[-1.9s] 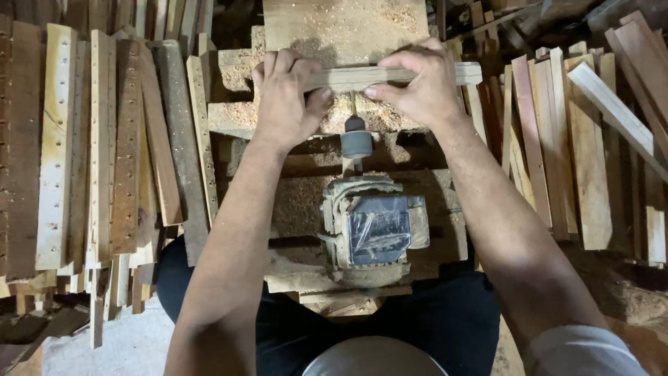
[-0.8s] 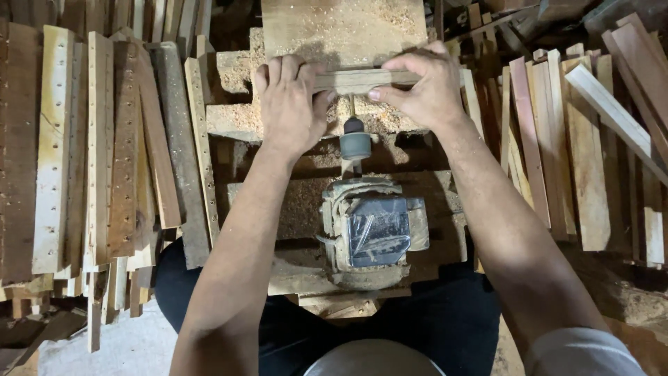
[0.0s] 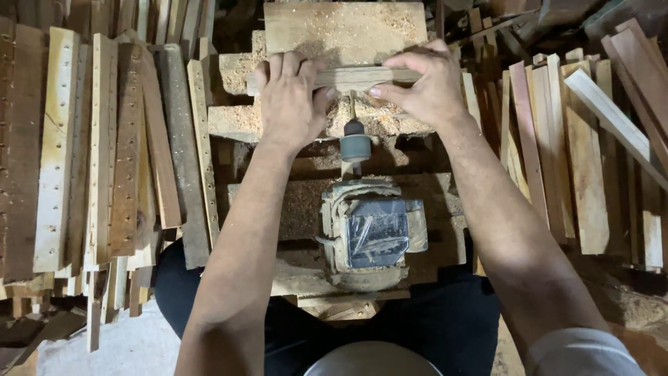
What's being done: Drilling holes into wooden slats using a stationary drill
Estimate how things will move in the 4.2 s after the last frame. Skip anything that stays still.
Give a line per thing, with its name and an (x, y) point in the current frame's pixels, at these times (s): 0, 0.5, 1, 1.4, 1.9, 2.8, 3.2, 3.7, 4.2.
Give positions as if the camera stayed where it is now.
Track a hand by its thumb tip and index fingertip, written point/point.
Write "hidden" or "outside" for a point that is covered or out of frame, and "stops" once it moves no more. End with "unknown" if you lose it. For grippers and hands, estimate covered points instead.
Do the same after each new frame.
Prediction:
wide pale wooden slat: (352, 79) (353, 83) (337, 79) (332, 80) (329, 79) (313, 82) (307, 81) (295, 82) (295, 86)
right hand: (377, 96)/(389, 64) (378, 103)/(390, 70) (375, 92)/(386, 63) (374, 92)/(385, 64) (374, 93)/(384, 59) (367, 95)/(375, 66) (371, 92)/(380, 56) (369, 93)/(376, 65) (371, 98)/(379, 71)

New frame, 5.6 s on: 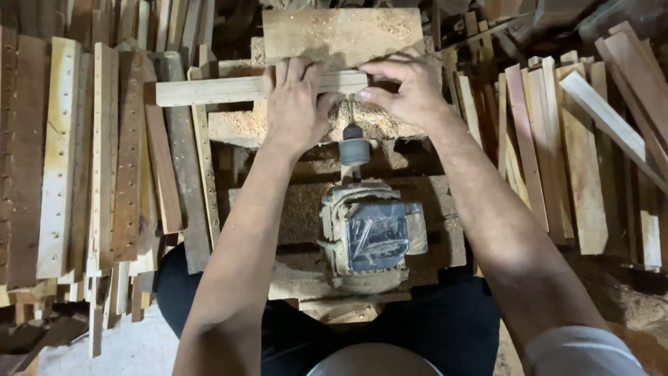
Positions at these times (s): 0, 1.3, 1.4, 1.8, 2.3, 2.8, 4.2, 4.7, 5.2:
wide pale wooden slat: (261, 88) (237, 53) outside (371, 66) (410, 78) (422, 77) (407, 80) (393, 75) (391, 80)
left hand: (338, 97)/(323, 69) (285, 39)/(271, 8) outside (295, 59)/(267, 41) (326, 94)/(325, 68) (339, 94)/(336, 77) (335, 98)/(330, 76) (331, 93)/(311, 72) (317, 100)/(309, 72)
right hand: (364, 96)/(364, 65) (369, 83)/(367, 58) (364, 63)/(365, 29) (375, 87)/(373, 52) (372, 89)/(379, 64) (384, 95)/(392, 65) (366, 97)/(376, 69) (377, 97)/(386, 63) (373, 98)/(384, 67)

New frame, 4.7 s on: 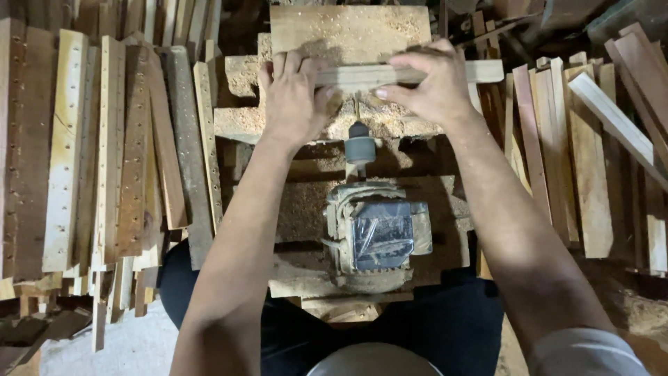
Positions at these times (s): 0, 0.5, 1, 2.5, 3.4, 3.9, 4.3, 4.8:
wide pale wooden slat: (400, 74) (397, 79) (396, 81) (376, 78) (367, 85) (361, 80) (357, 82) (356, 85)
left hand: (337, 91)/(317, 70) (323, 99)/(315, 70) (322, 100)/(317, 76) (342, 93)/(319, 78) (340, 98)/(326, 79) (345, 93)/(329, 68) (338, 94)/(325, 73) (337, 100)/(322, 80)

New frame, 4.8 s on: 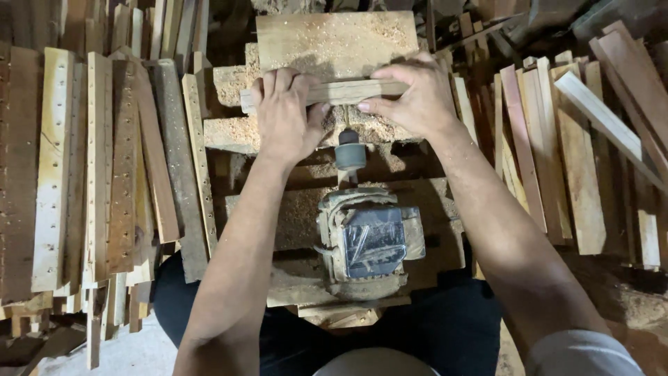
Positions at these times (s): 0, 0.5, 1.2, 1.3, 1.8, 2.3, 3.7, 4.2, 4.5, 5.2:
wide pale wooden slat: (344, 92) (327, 89) (317, 85) (314, 86) (308, 92) (290, 89) (271, 95) (271, 101) (262, 94) (253, 101)
left hand: (326, 107)/(310, 88) (326, 101)/(308, 83) (320, 99)/(297, 80) (311, 104)/(298, 82) (328, 104)/(317, 81) (316, 104)/(301, 81) (330, 101)/(314, 79) (326, 106)/(321, 84) (329, 96)/(305, 82) (329, 106)/(319, 81)
right hand: (365, 110)/(375, 75) (365, 102)/(376, 71) (364, 97)/(377, 59) (368, 96)/(376, 67) (364, 102)/(373, 73) (367, 99)/(372, 69) (360, 101)/(362, 73) (363, 108)/(365, 78) (365, 100)/(361, 72) (357, 105)/(355, 77)

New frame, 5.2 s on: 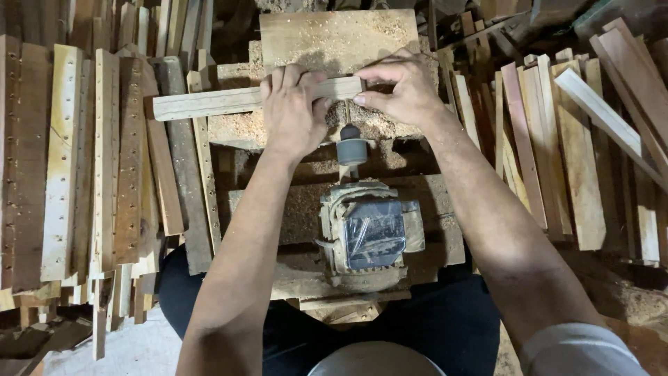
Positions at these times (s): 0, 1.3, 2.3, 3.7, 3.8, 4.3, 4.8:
wide pale wooden slat: (257, 98) (90, 120) outside hidden hidden hidden hidden
left hand: (331, 104)/(321, 79) (97, 222)/(49, 211) outside (497, 233)/(479, 209) (484, 231)/(468, 210) (495, 238)/(477, 221) (509, 237)/(486, 226)
right hand: (359, 103)/(357, 75) (72, 111)/(109, 107) outside (484, 180)/(500, 177) (498, 170)/(499, 173) (484, 165)/(489, 182) (537, 191)/(534, 190)

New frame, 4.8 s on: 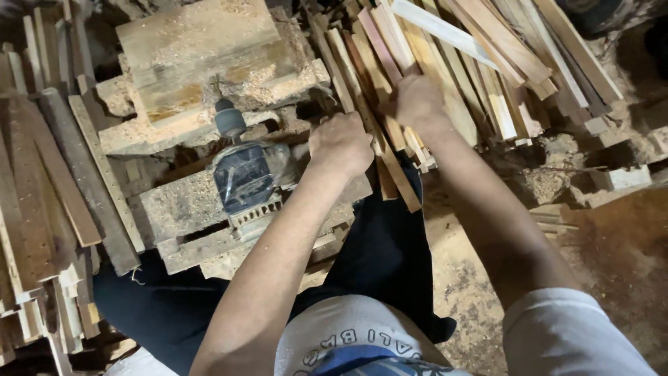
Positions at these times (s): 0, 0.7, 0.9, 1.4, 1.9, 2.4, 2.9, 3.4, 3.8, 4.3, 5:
narrow light wooden slat: hidden (384, 91) (384, 91) (363, 82) (343, 34) (244, 35) (253, 45) (270, 43) (275, 47) stops
left hand: (373, 145)/(360, 145) (376, 155)/(365, 155) (376, 153)/(366, 153) (391, 150)/(367, 143) (292, 126)/(295, 119) (172, 90)/(162, 71) (193, 83)/(187, 67) (203, 82)/(193, 67) (204, 81)/(196, 66) (204, 81)/(197, 68) (203, 86)/(196, 71)
right hand: (408, 106)/(410, 107) (401, 116)/(412, 117) (396, 97)/(418, 95) (359, 116)/(368, 114) (335, 12)/(343, 24) (243, 18)/(245, 29) (213, 73)/(205, 43) (227, 71)/(222, 47) (231, 72)/(228, 49) stops

